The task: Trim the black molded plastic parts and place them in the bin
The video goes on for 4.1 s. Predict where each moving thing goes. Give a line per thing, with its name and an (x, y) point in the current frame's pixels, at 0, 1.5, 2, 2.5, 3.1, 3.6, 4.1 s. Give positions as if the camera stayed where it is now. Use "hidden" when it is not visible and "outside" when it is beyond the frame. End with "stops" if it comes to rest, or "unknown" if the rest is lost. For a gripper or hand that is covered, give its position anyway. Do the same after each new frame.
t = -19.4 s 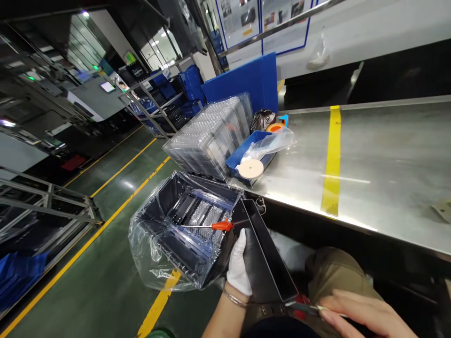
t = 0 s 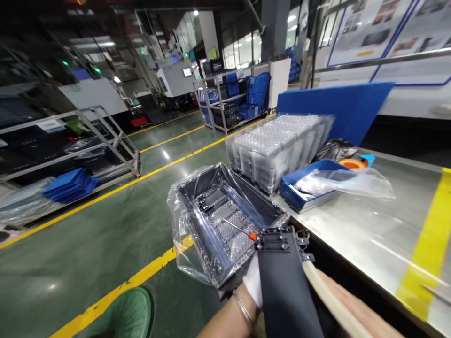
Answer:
black molded plastic part: (285, 286) hidden hidden outside outside outside outside
round cream buffing pad: hidden outside (312, 203) (307, 193) stops

